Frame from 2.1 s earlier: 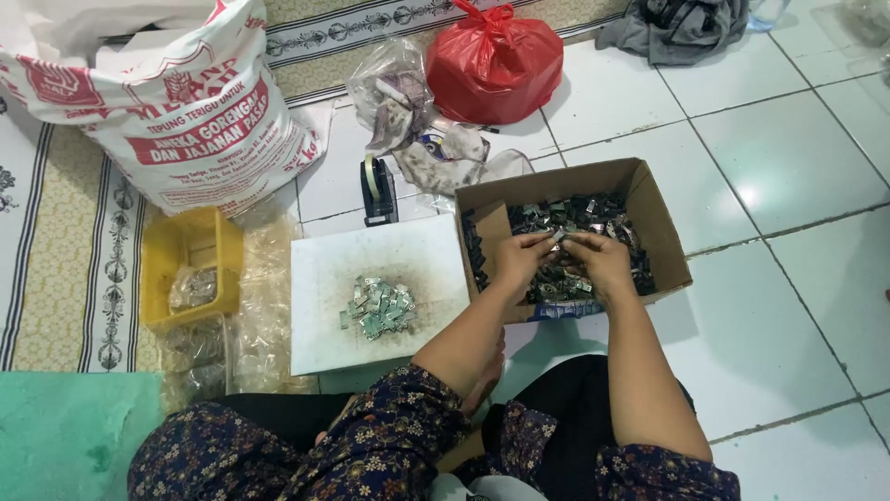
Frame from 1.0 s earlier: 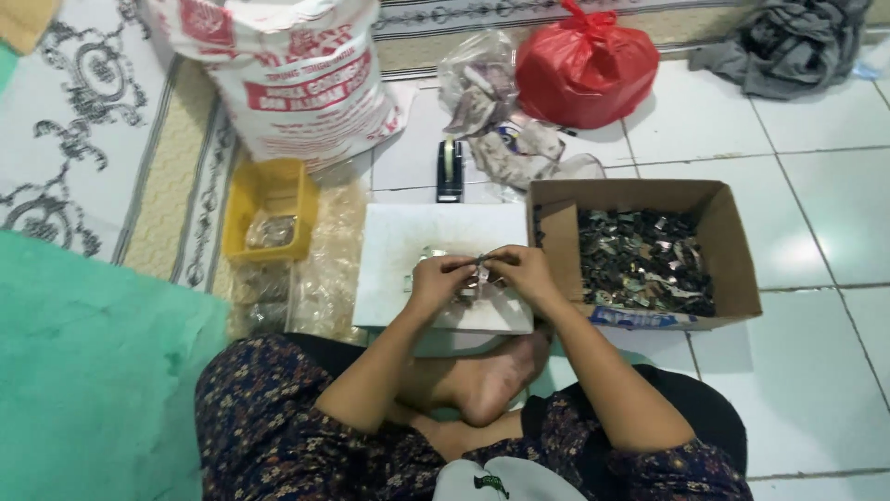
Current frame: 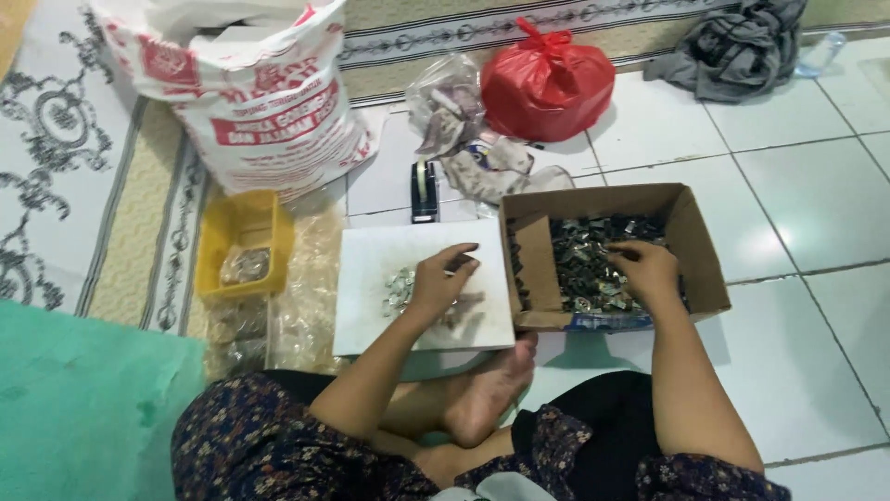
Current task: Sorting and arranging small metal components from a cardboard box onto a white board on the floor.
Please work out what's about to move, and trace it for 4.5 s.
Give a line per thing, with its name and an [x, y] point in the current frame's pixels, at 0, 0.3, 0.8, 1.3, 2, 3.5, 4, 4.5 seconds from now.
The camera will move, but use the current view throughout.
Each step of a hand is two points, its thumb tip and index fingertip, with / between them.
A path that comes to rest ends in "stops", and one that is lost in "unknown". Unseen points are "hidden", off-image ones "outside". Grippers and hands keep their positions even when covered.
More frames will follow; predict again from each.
left hand: [475, 263]/[476, 246] [584, 278]/[592, 266] [603, 283]/[602, 279] [578, 253]/[576, 253] [586, 259]/[582, 259] [591, 246]/[584, 241] [596, 260]/[587, 251] [601, 263]/[597, 255]
right hand: [611, 259]/[611, 248] [659, 280]/[662, 269] [636, 281]/[632, 286] [630, 281]/[633, 283] [613, 282]/[615, 276] [594, 256]/[600, 249] [659, 259]/[658, 250] [646, 252]/[645, 254]

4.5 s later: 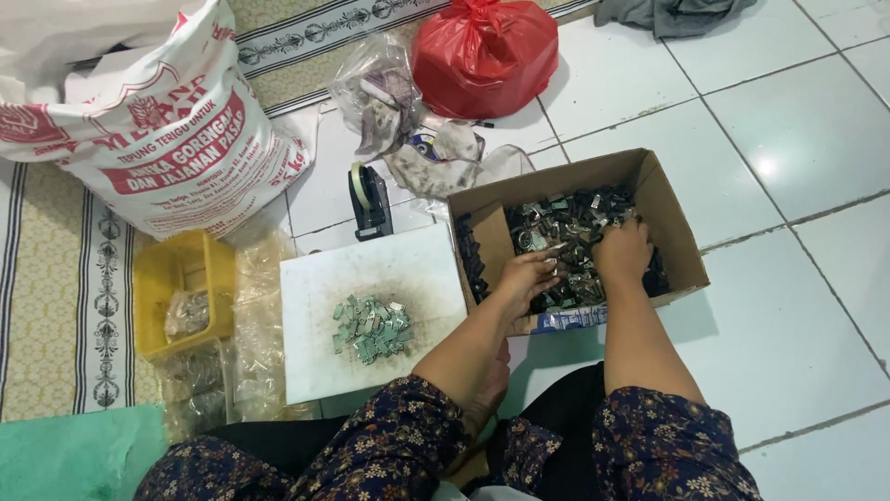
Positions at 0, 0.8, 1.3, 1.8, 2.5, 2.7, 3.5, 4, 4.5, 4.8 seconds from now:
bunch of small silver metal clips: [548, 262] [548, 257] [540, 261] [530, 251] [481, 255] [451, 271] [356, 328] hidden hidden hidden
left hand: [555, 263]/[551, 252] [551, 250]/[546, 243] [538, 252]/[535, 248] [529, 244]/[527, 239] [495, 257]/[479, 234] [466, 273]/[454, 253] [328, 310]/[339, 304] [392, 275]/[394, 265] [542, 260]/[545, 249] [543, 239]/[547, 228]
right hand: [605, 239]/[605, 241] [549, 260]/[555, 257] [548, 270]/[560, 262] [560, 212]/[560, 197] [522, 230]/[526, 222] [469, 270]/[476, 259] [371, 330]/[371, 313] [483, 284]/[483, 267] [585, 271]/[586, 263] [582, 252]/[582, 247]

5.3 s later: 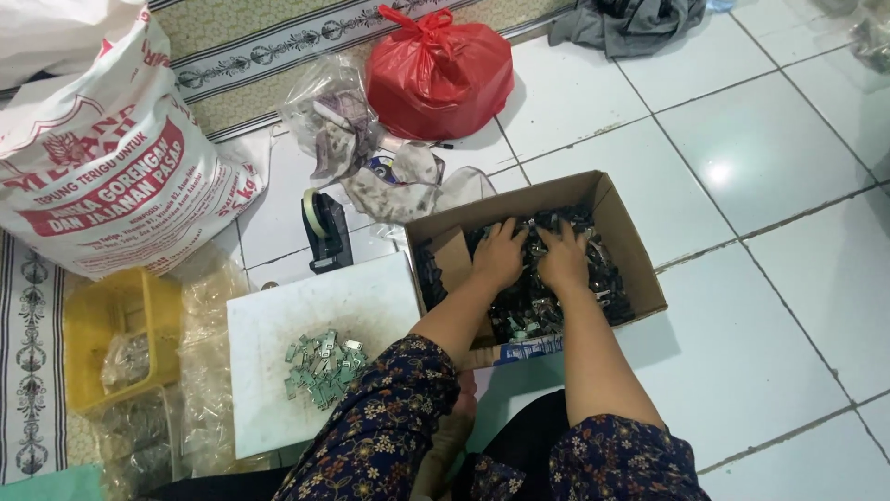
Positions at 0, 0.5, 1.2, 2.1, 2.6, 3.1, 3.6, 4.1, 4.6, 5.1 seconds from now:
bunch of small silver metal clips: hidden hidden [506, 247] [499, 266] [505, 270] [509, 277] [367, 346] hidden hidden hidden
left hand: [520, 252]/[524, 231] [517, 242]/[519, 239] [507, 247]/[500, 238] [503, 261]/[497, 252] [498, 264]/[497, 253] [501, 278]/[493, 261] [362, 350]/[354, 332] [290, 369]/[285, 348] [411, 305]/[410, 288] [522, 313]/[530, 304]
right hand: [547, 257]/[540, 231] [541, 258]/[549, 230] [535, 242]/[530, 222] [529, 252]/[523, 243] [528, 252]/[529, 247] [518, 273]/[525, 270] [368, 347]/[379, 332] [364, 354]/[368, 335] [561, 290]/[569, 278] [577, 296]/[580, 301]

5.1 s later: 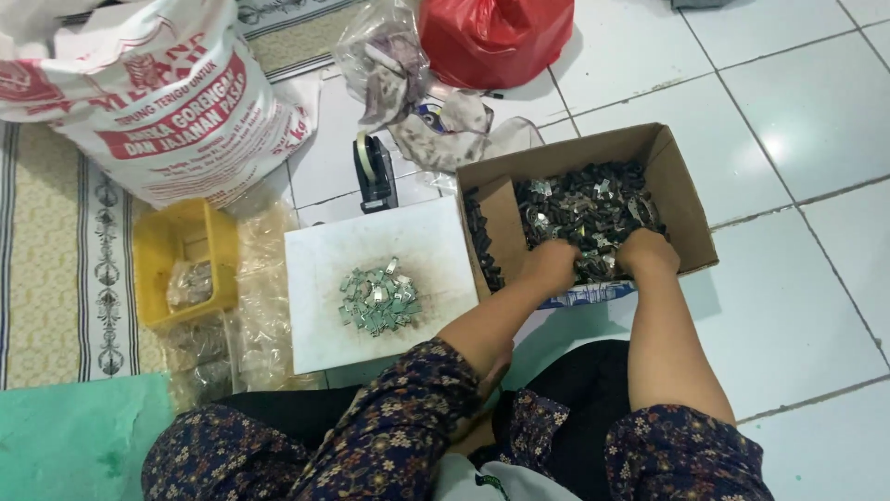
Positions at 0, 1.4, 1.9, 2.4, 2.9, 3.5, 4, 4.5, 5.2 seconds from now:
bunch of small silver metal clips: hidden hidden hidden [583, 208] [558, 214] [412, 281] [371, 288] hidden hidden
left hand: [570, 269]/[578, 261] [551, 198]/[535, 197] [559, 205]/[553, 196] [579, 214]/[569, 204] [561, 225]/[551, 207] [409, 299]/[393, 272] [336, 293]/[332, 276] [429, 241]/[426, 224] [531, 190]/[535, 189]
right hand: [628, 255]/[630, 260] [595, 230]/[596, 225] [598, 226]/[600, 218] [588, 213]/[591, 203] [562, 223]/[566, 217] [416, 293]/[419, 281] [394, 284]/[388, 273] [532, 228]/[534, 215] [551, 207]/[546, 186]

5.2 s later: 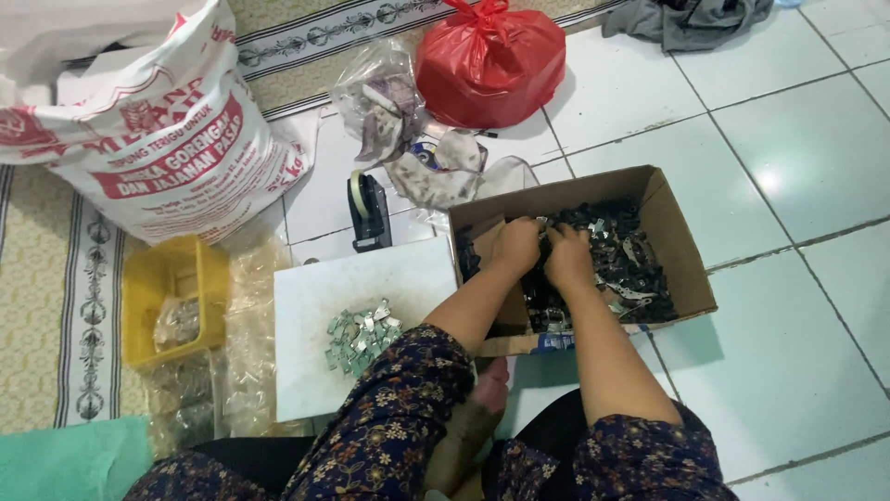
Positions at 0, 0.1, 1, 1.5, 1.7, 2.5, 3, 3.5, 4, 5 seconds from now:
left hand: [534, 239]/[538, 237] [530, 236]/[533, 232] [526, 243]/[528, 248] [531, 251]/[532, 248] [534, 251]/[534, 246] [558, 265]/[560, 257] [571, 262]/[568, 250] [562, 247]/[561, 239] [555, 256]/[554, 233] [572, 252]/[542, 219]
right hand: [554, 255]/[549, 233] [554, 256]/[547, 234] [553, 258]/[556, 245] [555, 260]/[549, 244] [557, 259]/[547, 249] [572, 274]/[573, 266] [582, 248]/[585, 241] [582, 241]/[587, 236] [575, 241]/[578, 235] [590, 248]/[591, 242]

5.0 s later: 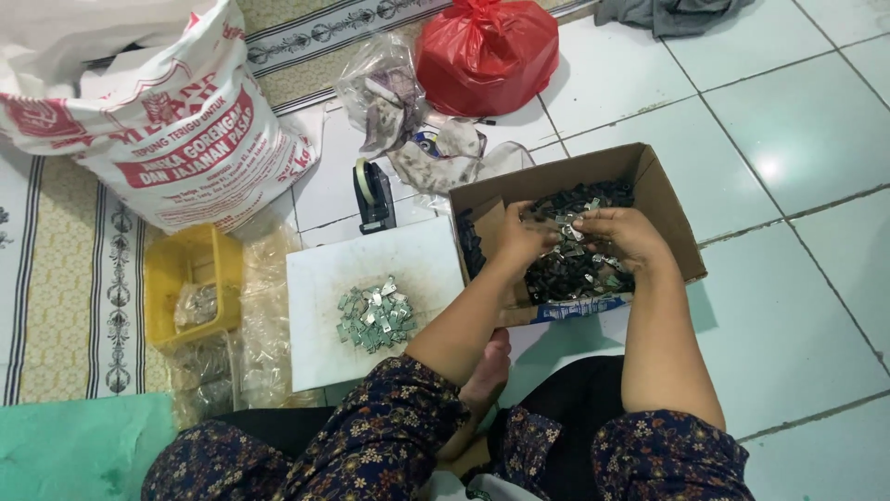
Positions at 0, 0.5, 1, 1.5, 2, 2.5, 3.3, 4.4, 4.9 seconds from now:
bunch of small silver metal clips: [567, 231] [521, 245] [440, 287] [363, 316] hidden hidden hidden hidden hidden
bunch of small silver metal clips: hidden hidden hidden hidden hidden [539, 243] [546, 230] [541, 232] [546, 223]
left hand: [558, 235]/[530, 204] [511, 246]/[503, 229] [431, 295]/[420, 277] [325, 319]/[319, 298] [378, 290]/[376, 271] [514, 249]/[521, 238] [524, 228]/[526, 226] [524, 234]/[530, 230] [532, 210]/[531, 210]
right hand: [574, 229]/[576, 224] [518, 253]/[526, 242] [441, 302]/[451, 284] [379, 318]/[377, 295] [495, 282]/[492, 266] [574, 244]/[572, 231] [560, 235]/[562, 225] [546, 242]/[548, 233] [559, 214]/[563, 208]

